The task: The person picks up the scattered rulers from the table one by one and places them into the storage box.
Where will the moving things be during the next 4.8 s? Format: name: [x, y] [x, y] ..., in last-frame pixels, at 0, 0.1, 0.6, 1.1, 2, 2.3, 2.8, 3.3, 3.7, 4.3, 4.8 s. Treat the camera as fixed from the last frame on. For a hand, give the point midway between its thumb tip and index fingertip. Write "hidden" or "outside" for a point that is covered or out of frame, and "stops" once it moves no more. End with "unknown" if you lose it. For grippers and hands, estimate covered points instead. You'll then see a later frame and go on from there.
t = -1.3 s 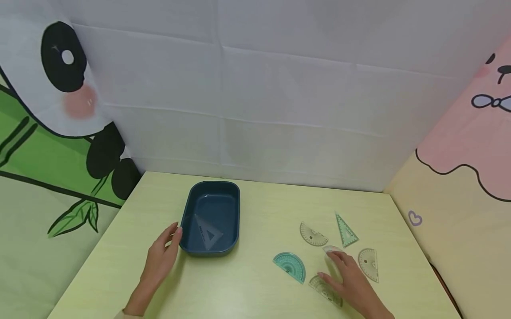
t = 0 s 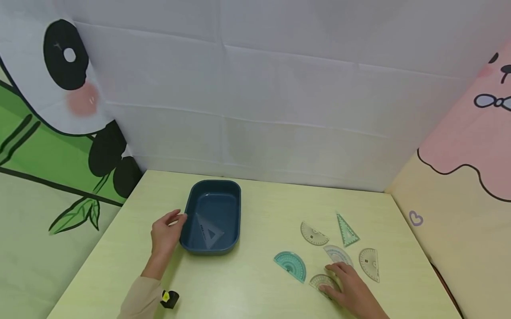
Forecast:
dark blue storage box: [212, 217] [212, 217] [212, 217] [211, 216] [216, 222] [217, 226] [221, 230] [224, 235] [227, 238] [232, 242] [236, 246]
left hand: [177, 212] [176, 211] [178, 210] [180, 211] [184, 216] [186, 219] [190, 223] [193, 228] [195, 230] [200, 233] [203, 237]

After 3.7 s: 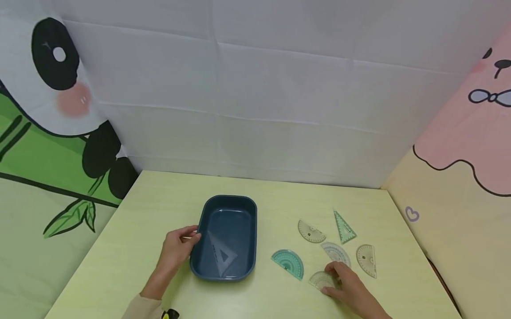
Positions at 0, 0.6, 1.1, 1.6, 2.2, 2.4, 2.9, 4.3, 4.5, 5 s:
dark blue storage box: [224, 237] [229, 241] [234, 245] [236, 247] stops
clear grayish protractor: [324, 284] [324, 284] [323, 284] [325, 283] [325, 276] [325, 273] [322, 261] [298, 242] [293, 241] [278, 239]
left hand: [193, 231] [197, 234] [201, 237] [203, 240] [206, 242] unknown
right hand: [315, 279] [316, 276] [317, 274] [319, 273] [320, 265] [320, 262] [317, 250] [295, 235] [289, 233] [274, 232]

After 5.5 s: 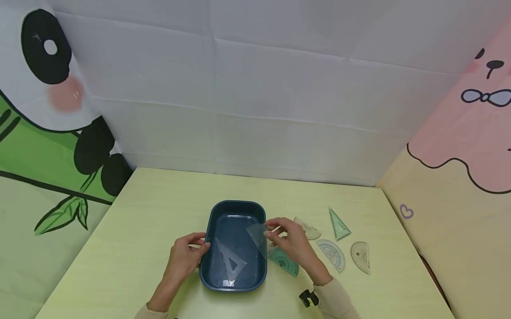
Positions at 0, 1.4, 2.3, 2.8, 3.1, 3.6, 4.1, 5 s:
clear grayish protractor: [260, 237] [237, 256] [232, 267] [235, 271] stops
right hand: [258, 230] [232, 246] [227, 258] [229, 261] [228, 259] [235, 248] [246, 242] [270, 234]

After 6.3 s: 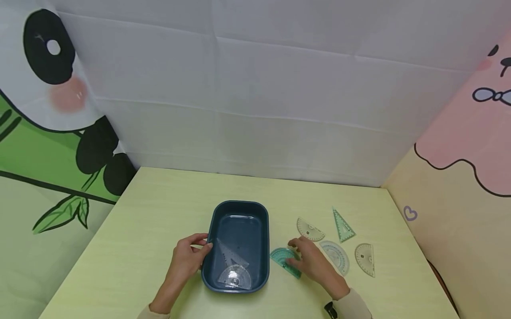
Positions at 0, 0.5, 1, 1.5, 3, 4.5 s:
teal protractor: [287, 261] [287, 261] [286, 261] [286, 261] [288, 242] [267, 229]
right hand: [279, 253] [279, 256] [281, 256] [283, 253] [286, 235] [267, 223]

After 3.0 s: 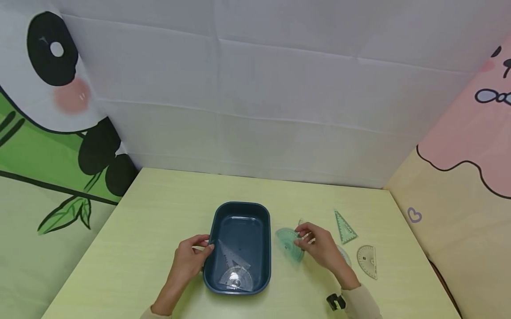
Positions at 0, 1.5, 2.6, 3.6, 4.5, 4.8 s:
teal protractor: [291, 244] [271, 231] [251, 238] [237, 248] [233, 255] [234, 257]
right hand: [288, 236] [269, 224] [249, 231] [235, 241] [230, 248] [232, 249]

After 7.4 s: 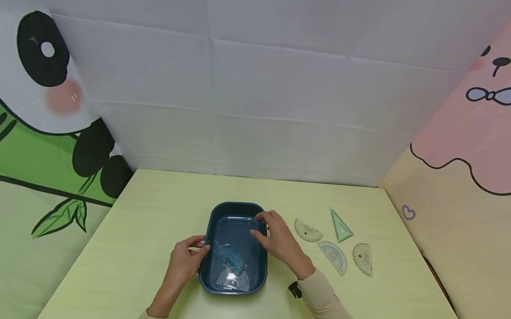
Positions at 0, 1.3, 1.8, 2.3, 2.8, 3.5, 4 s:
small clear brownish protractor: [307, 231] [307, 231] [307, 231] [307, 231] [307, 231] [312, 216] [310, 216]
right hand: [247, 225] [274, 215] [283, 215] [289, 214] [295, 215] [299, 217] [300, 219]

